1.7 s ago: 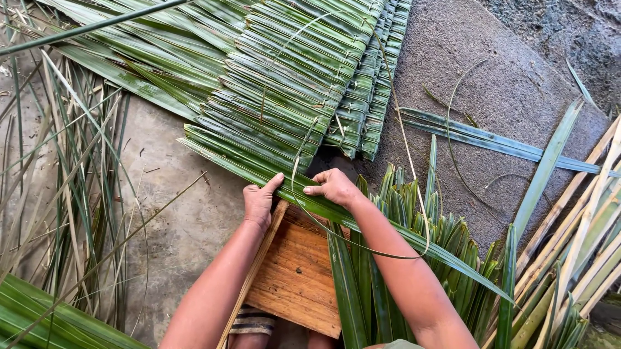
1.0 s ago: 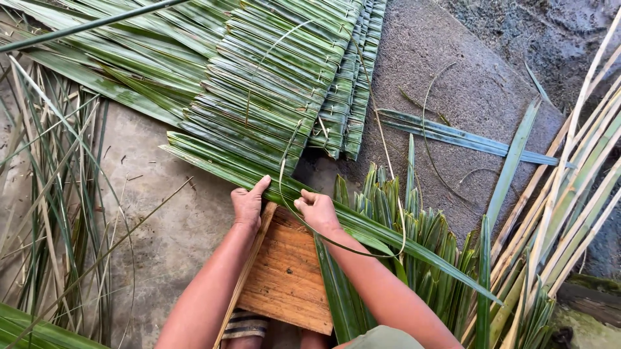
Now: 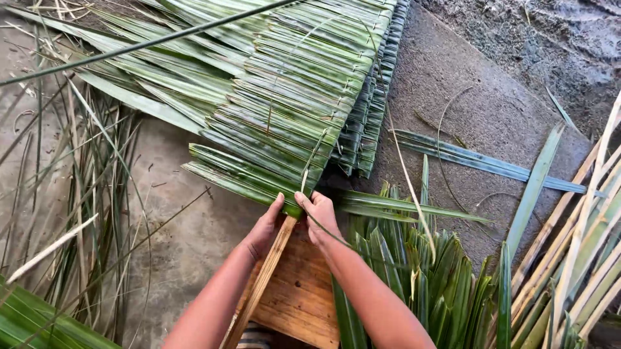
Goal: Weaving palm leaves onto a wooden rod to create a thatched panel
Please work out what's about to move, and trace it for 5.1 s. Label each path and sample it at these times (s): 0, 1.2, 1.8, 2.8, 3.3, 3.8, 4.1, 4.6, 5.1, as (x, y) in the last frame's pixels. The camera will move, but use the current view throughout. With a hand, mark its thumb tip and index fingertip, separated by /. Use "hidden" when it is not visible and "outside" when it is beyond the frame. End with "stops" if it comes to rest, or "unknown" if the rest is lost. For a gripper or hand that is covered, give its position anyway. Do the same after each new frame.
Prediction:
pair of green palm leaves: (254, 182) (242, 183) (243, 181) (247, 184) (252, 179) (253, 175) (251, 176) stops
thatched palm panel: (296, 92) (302, 104) (306, 100) (305, 104) (308, 102) (307, 103) (307, 103) (309, 100) (310, 94)
left hand: (284, 198)/(298, 210) (294, 189)/(284, 197) (291, 190)/(283, 196) (293, 188)/(285, 195) (297, 184)/(290, 194) (300, 185)/(291, 192) (301, 184)/(292, 189) (302, 185)/(293, 190) (300, 186)/(290, 194)
right hand: (299, 195)/(299, 195) (304, 198)/(304, 195) (312, 192)/(309, 196) (308, 217)/(302, 224) (309, 214)/(303, 221) (316, 192)/(315, 194) (306, 186)/(309, 188) (308, 187)/(308, 189) (317, 191)/(326, 185)

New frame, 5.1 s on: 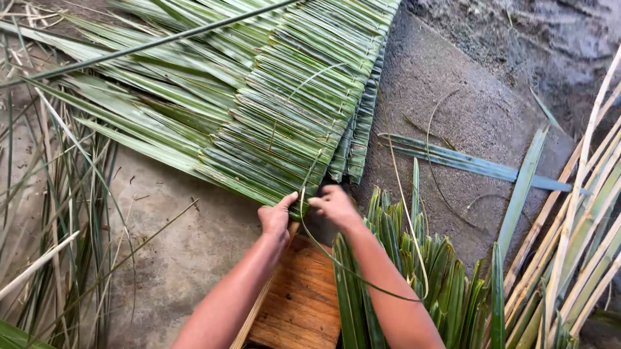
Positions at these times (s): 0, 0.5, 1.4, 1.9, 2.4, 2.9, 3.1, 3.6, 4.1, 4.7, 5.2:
thatched palm panel: (306, 97) (302, 90) (296, 101) (292, 101) (294, 99) (295, 99) (300, 96) (301, 99) stops
long thin stitching strip: (425, 295) (441, 250) (424, 289) (423, 294) (428, 289) (428, 285) (428, 289) (420, 316) (427, 321) (443, 319) (446, 307)
left hand: (295, 190)/(284, 198) (297, 188)/(287, 195) (289, 184)/(282, 191) (289, 183)/(281, 192) (289, 183)/(282, 191) (289, 182)/(283, 190) (292, 182)/(285, 190) (294, 176)/(282, 188) (295, 173)/(284, 186) (298, 175)/(287, 187) (299, 177)/(288, 188)
right hand: (312, 195)/(322, 189) (267, 153)/(269, 148) (306, 188)/(309, 187) (301, 187)/(302, 190) (300, 187)/(304, 190) (299, 183)/(303, 185) (299, 187)/(303, 187) (300, 195)/(300, 190) (304, 198)/(301, 201) (302, 190)/(305, 193) (300, 191)/(304, 195)

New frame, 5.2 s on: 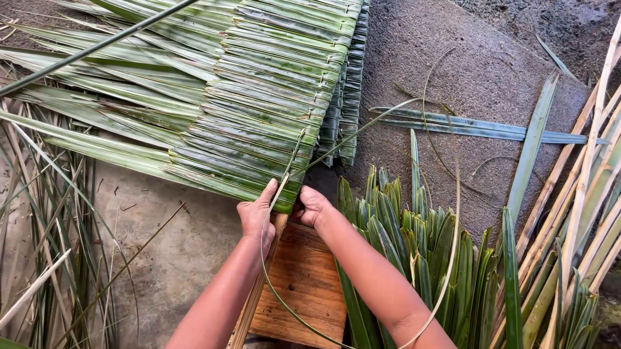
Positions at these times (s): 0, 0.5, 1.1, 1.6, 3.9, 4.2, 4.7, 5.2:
pair of green palm leaves: (217, 180) (216, 181) (217, 183) (217, 185) (229, 199) (217, 198) (220, 196) (226, 189)
thatched palm panel: (272, 94) (271, 95) (272, 97) (269, 99) (256, 87) (249, 98) (259, 83) (269, 74)
wooden rod: (257, 285) (256, 286) (257, 287) (257, 287) (282, 272) (278, 281) (279, 285) (281, 280)
long thin stitching strip: (444, 291) (444, 287) (445, 287) (450, 317) hidden (230, 273) (325, 279) (324, 249)
left hand: (278, 176)/(269, 188) (277, 177)/(268, 189) (277, 179)/(268, 189) (278, 179)/(269, 189) (273, 197)/(273, 209) (254, 189)/(255, 204) (269, 184)/(259, 198) (272, 188)/(263, 198)
right hand: (285, 188)/(290, 192) (288, 190)/(292, 191) (285, 194)/(292, 195) (292, 200)/(295, 196) unknown

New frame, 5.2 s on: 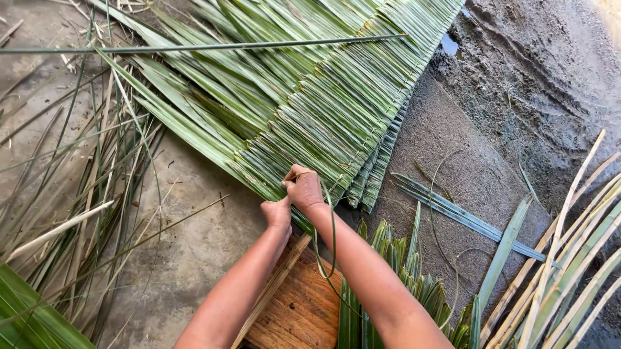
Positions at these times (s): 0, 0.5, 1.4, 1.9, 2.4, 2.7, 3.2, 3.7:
pair of green palm leaves: (256, 181) (264, 182) (270, 173) (274, 174) (273, 174) (266, 173) (274, 171) (276, 174)
thatched palm panel: (335, 102) (336, 112) (348, 107) (351, 107) (345, 108) stops
wooden rod: (274, 283) (266, 287) (262, 279) (262, 287) (266, 278) (254, 286) (246, 306) (257, 289)
long thin stitching strip: (330, 267) (319, 237) (313, 240) (308, 274) (268, 227) (279, 199) (328, 292) (330, 240)
left hand: (297, 196)/(284, 203) (306, 200)/(299, 205) (309, 196)/(299, 207) (310, 199)/(302, 215) (308, 197)/(303, 205) (305, 195)/(297, 209) (308, 194)/(302, 203) (315, 199)/(311, 195)
right hand: (283, 184)/(285, 182) (570, 169)/(566, 149) (322, 243)/(315, 235) (319, 238)/(319, 231) (302, 311)/(300, 307) (314, 242)/(317, 227) (310, 298)/(310, 280) (310, 242)/(309, 267)

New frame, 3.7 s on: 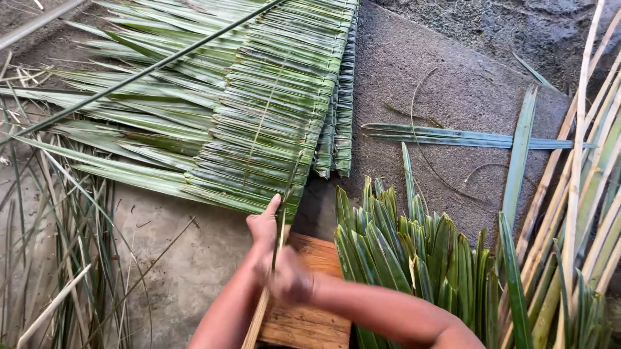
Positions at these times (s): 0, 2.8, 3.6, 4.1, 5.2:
pair of green palm leaves: (228, 196) (216, 181) stops
thatched palm panel: (272, 99) (259, 90) stops
wooden rod: (262, 305) (244, 267) (244, 309) stops
long thin stitching strip: (277, 247) (391, 222) stops
left hand: (281, 200)/(277, 197) outside (220, 281)/(218, 277) outside/(395, 345) (385, 327)/(373, 309)
right hand: (255, 259)/(272, 279) (332, 290)/(327, 281) (415, 344)/(415, 332) (431, 330)/(441, 319) (442, 243)/(439, 241)

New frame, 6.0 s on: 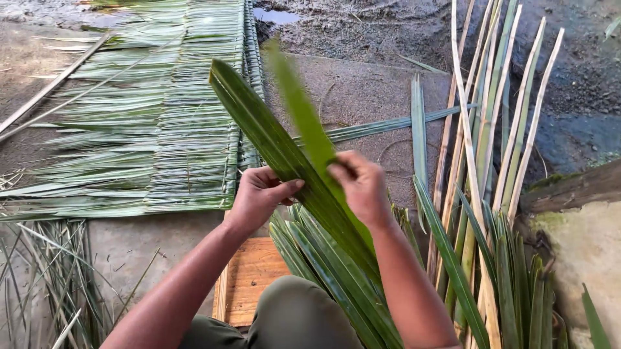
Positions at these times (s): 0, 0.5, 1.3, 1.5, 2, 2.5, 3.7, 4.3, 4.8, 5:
pair of green palm leaves: (315, 189) (311, 191) (303, 186) (275, 178) (239, 258) (248, 221) stops
left hand: (303, 187)/(297, 181) (309, 191)/(303, 186) (302, 183)/(296, 178) (264, 164)/(254, 159) (183, 261)/(181, 275) (214, 221)/(207, 226) (215, 218)/(208, 220) (216, 219)/(210, 222) (225, 222)/(221, 227) (224, 219)/(221, 227)
right hand: (327, 169)/(326, 166) (313, 177)/(312, 174) (304, 175)/(304, 172) (291, 201)/(294, 190) (247, 258)/(246, 249) (263, 222)/(263, 218) (265, 219)/(266, 215) (266, 220)/(266, 214) (264, 220)/(264, 214) (258, 214)/(254, 203)

